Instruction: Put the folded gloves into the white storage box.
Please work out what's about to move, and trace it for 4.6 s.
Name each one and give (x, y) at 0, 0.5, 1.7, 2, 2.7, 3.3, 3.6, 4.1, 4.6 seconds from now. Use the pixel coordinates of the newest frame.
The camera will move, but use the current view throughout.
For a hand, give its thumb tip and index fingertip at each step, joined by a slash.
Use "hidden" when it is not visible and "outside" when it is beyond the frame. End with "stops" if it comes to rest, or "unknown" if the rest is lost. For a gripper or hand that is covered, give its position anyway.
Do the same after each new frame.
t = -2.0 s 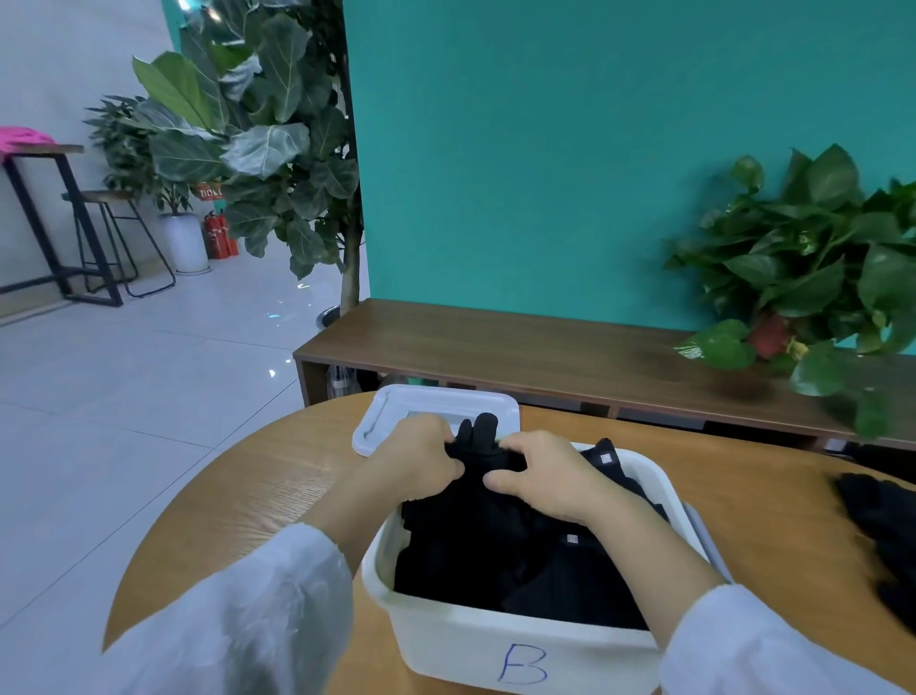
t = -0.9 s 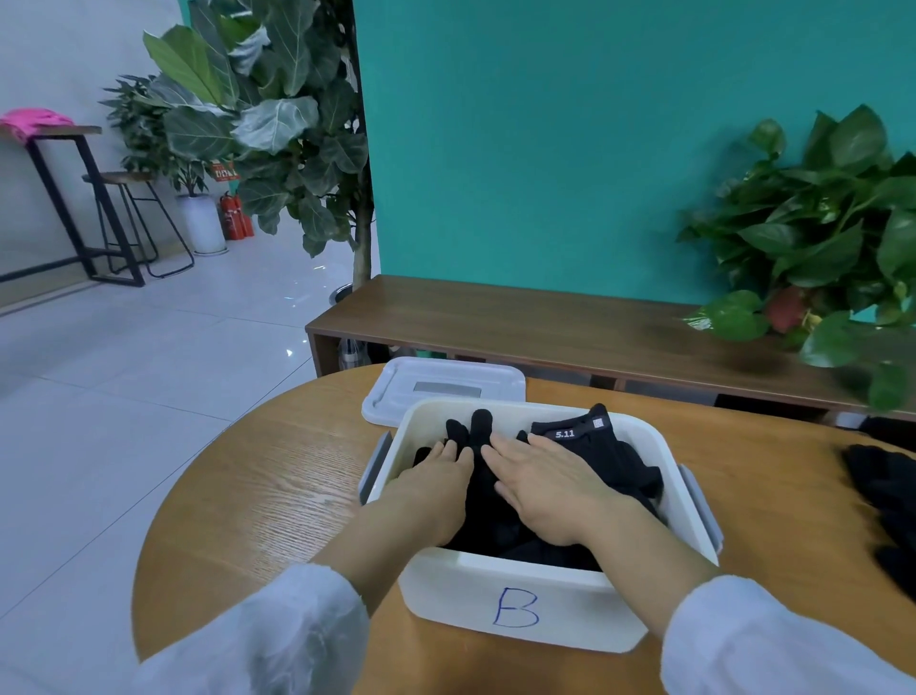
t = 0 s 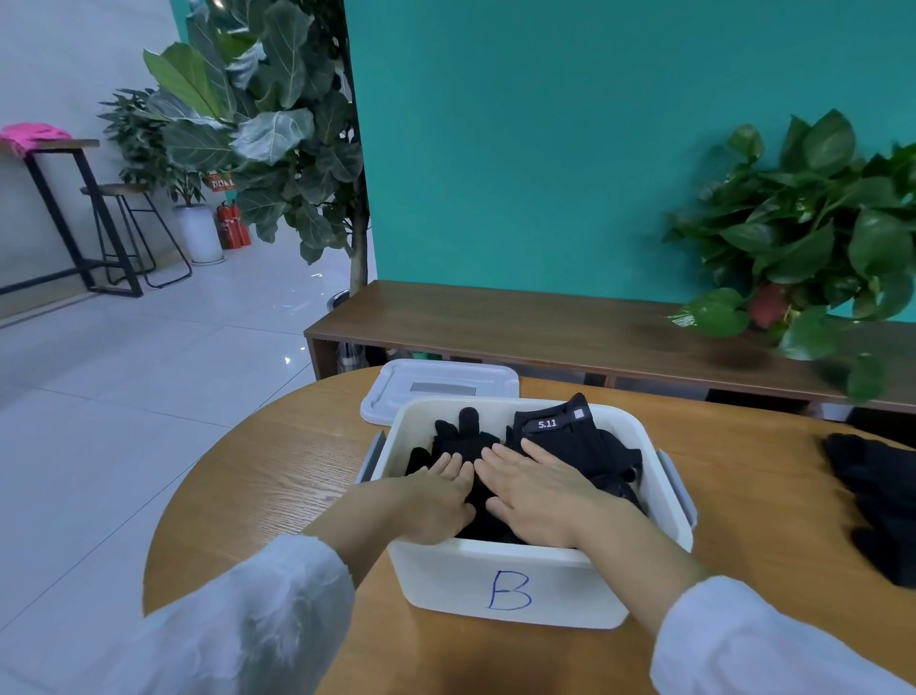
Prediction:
folded black gloves: (890, 536) (890, 536) (890, 536) (907, 564) (899, 658) outside outside outside outside
folded black gloves: (870, 466) (870, 466) (870, 466) (872, 469) (869, 536) (812, 599) (797, 609) (814, 615) (814, 615)
left hand: (470, 500)/(469, 453) (508, 445)/(491, 394) outside outside/(894, 475) outside/(883, 562) outside/(818, 649) outside/(803, 647) outside outside/(558, 652)
right hand: (486, 490)/(471, 448) (533, 465)/(536, 409) outside (902, 499)/(907, 469) (907, 589)/(911, 551) (847, 688)/(854, 634) outside/(857, 644) outside outside/(697, 638)

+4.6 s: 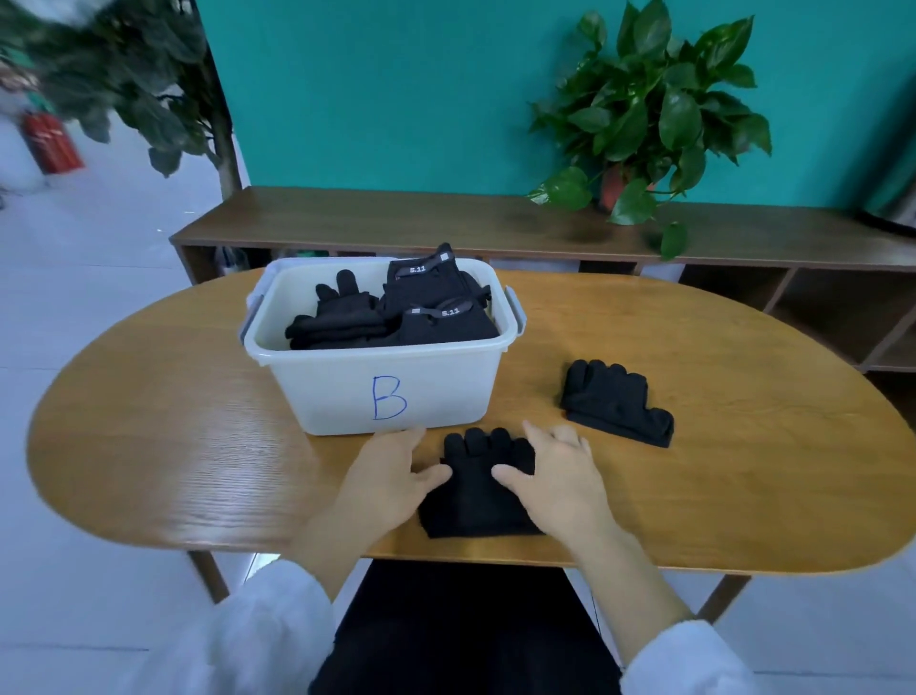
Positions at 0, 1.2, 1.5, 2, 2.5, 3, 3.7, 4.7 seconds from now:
folded black gloves: (479, 487) (529, 471) (489, 326) (329, 244) (330, 323) (335, 320) stops
left hand: (447, 464)/(431, 440) (515, 448)/(511, 425) (470, 301)/(471, 290) (313, 230)/(309, 218) (313, 305)/(317, 295) (316, 314)/(313, 281) (331, 345)/(357, 309) (502, 351)/(489, 336)
right hand: (497, 455)/(526, 406) (538, 461)/(540, 444) (503, 306)/(508, 294) (338, 233)/(347, 220) (337, 317)/(348, 312) (346, 309)/(357, 281) (359, 341)/(347, 302) (516, 334)/(511, 290)

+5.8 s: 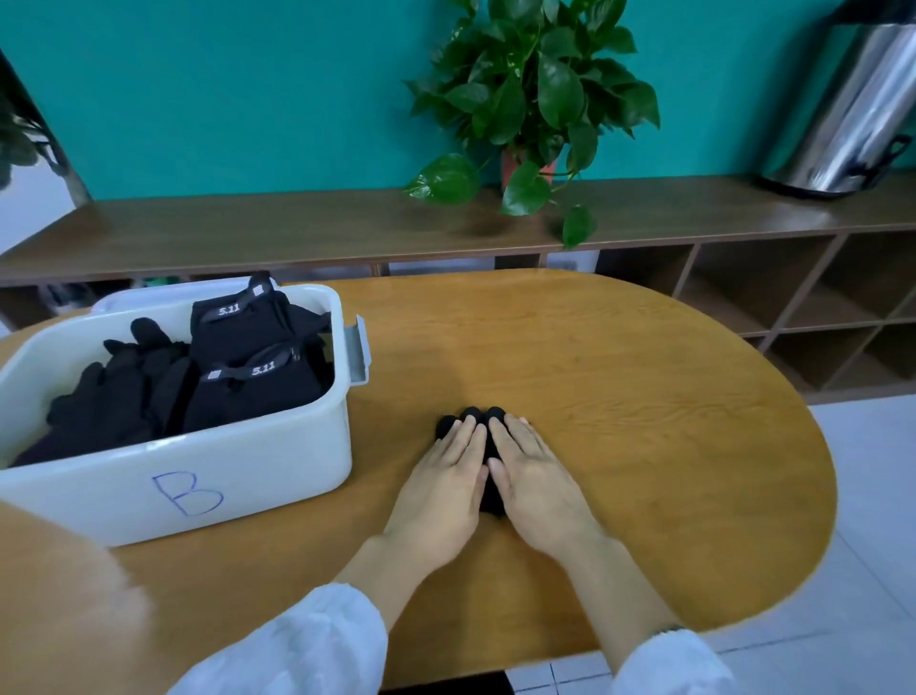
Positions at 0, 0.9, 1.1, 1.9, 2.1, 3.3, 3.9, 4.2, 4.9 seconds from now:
folded black gloves: (484, 459) (437, 553) (440, 550) (458, 551) (467, 504) (106, 351) (110, 389) (143, 394) (143, 394)
left hand: (483, 460)/(481, 412) (416, 523)/(397, 531) (423, 524)/(409, 532) (441, 504)/(444, 473) (443, 444)/(448, 411) (89, 326)/(85, 328) (94, 378)/(114, 313) (109, 394)/(129, 334) (123, 346)/(129, 306)
right hand: (492, 452)/(496, 412) (437, 530)/(474, 469) (437, 530)/(465, 478) (454, 531)/(466, 498) (463, 479)/(471, 437) (120, 337)/(138, 308) (123, 371)/(124, 324) (138, 388)/(139, 344) (163, 340)/(190, 297)

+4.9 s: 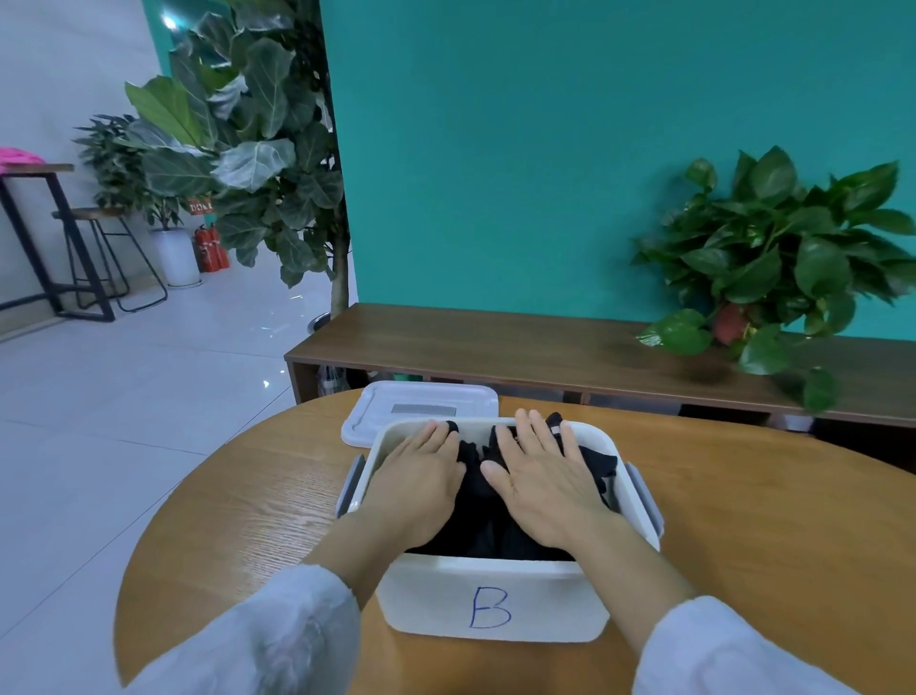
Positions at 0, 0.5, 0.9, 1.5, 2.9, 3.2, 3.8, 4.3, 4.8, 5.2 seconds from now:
white storage box marked B: (495, 540) (495, 540) (495, 540) (528, 540) (725, 557) (721, 570) stops
white box lid with grey handle: (421, 408) (421, 408) (421, 408) (421, 408) (421, 408) (421, 408) (421, 408) (413, 434) (391, 465) (379, 395)
left hand: (457, 455)/(456, 419) (485, 481)/(477, 442) (482, 463)/(469, 430) (496, 488)/(476, 448) (492, 442)/(465, 398) (395, 451)/(368, 407) (392, 448)/(352, 402) (390, 476)/(354, 440) (364, 523)/(325, 489) (351, 466)/(302, 416)
right hand: (489, 457)/(499, 420) (499, 488)/(530, 442) (504, 464)/(530, 431) (541, 478)/(567, 441) (616, 437)/(645, 405) (463, 421)/(497, 385) (432, 443)/(494, 405) (425, 473)/(489, 431) (405, 516)/(476, 459) (398, 453)/(471, 395)

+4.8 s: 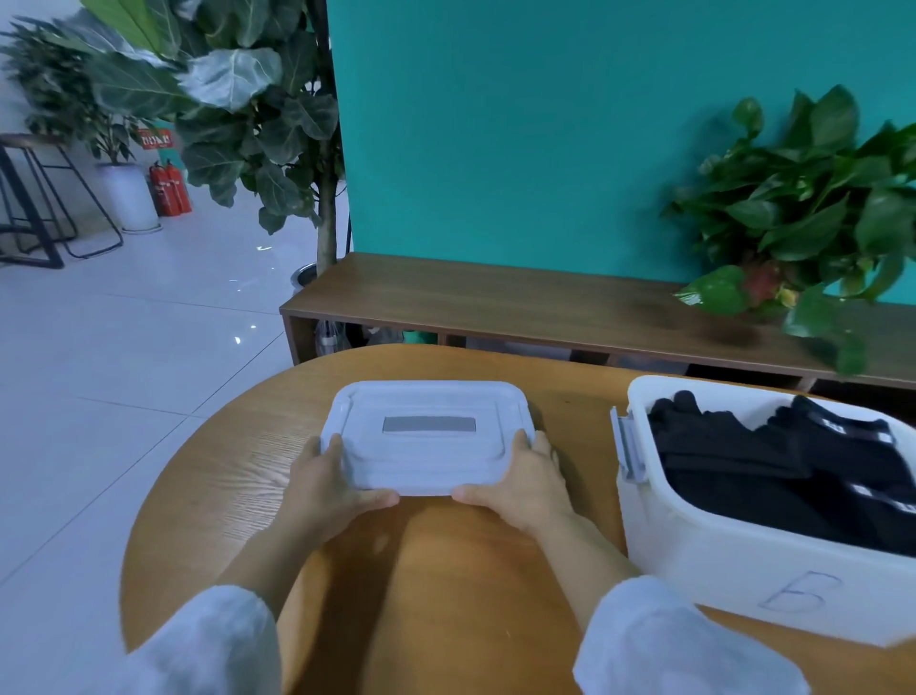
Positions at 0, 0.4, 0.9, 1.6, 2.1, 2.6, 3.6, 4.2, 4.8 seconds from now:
white box lid with grey handle: (428, 433) (431, 354) (705, 370) (834, 435) (864, 490) (826, 473) stops
left hand: (401, 496)/(349, 458) (404, 438)/(332, 378) (648, 449)/(582, 379) (803, 492)/(739, 454) outside/(722, 495) (902, 531)/(807, 435) (914, 534)/(814, 435) (755, 486)/(655, 405) (721, 469)/(720, 406)
right hand: (449, 489)/(518, 425) (458, 423)/(531, 355) (749, 458)/(821, 408) (887, 506)/(911, 461) outside outside outside outside/(876, 459) outside/(876, 457)

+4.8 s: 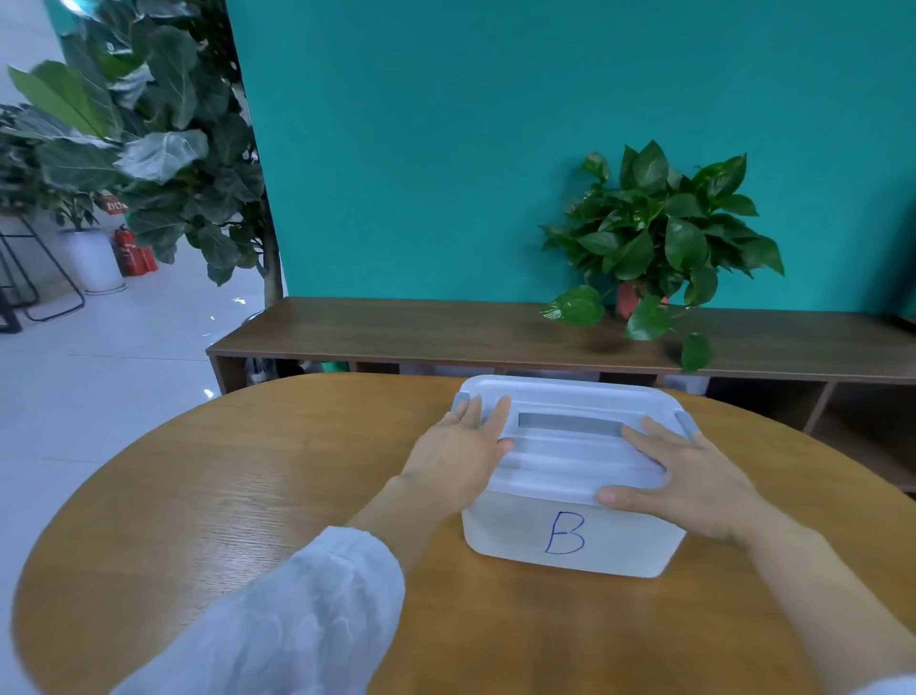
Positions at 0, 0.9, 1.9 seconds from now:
white storage box marked B: (570, 490) (495, 412) (489, 383)
white box lid with grey handle: (570, 433) (495, 368) (490, 344)
left hand: (497, 437)/(502, 391) (457, 402)/(452, 360) (458, 373)/(451, 339)
right hand: (602, 497)/(616, 419) (515, 418)/(550, 364) (507, 382)/(535, 340)

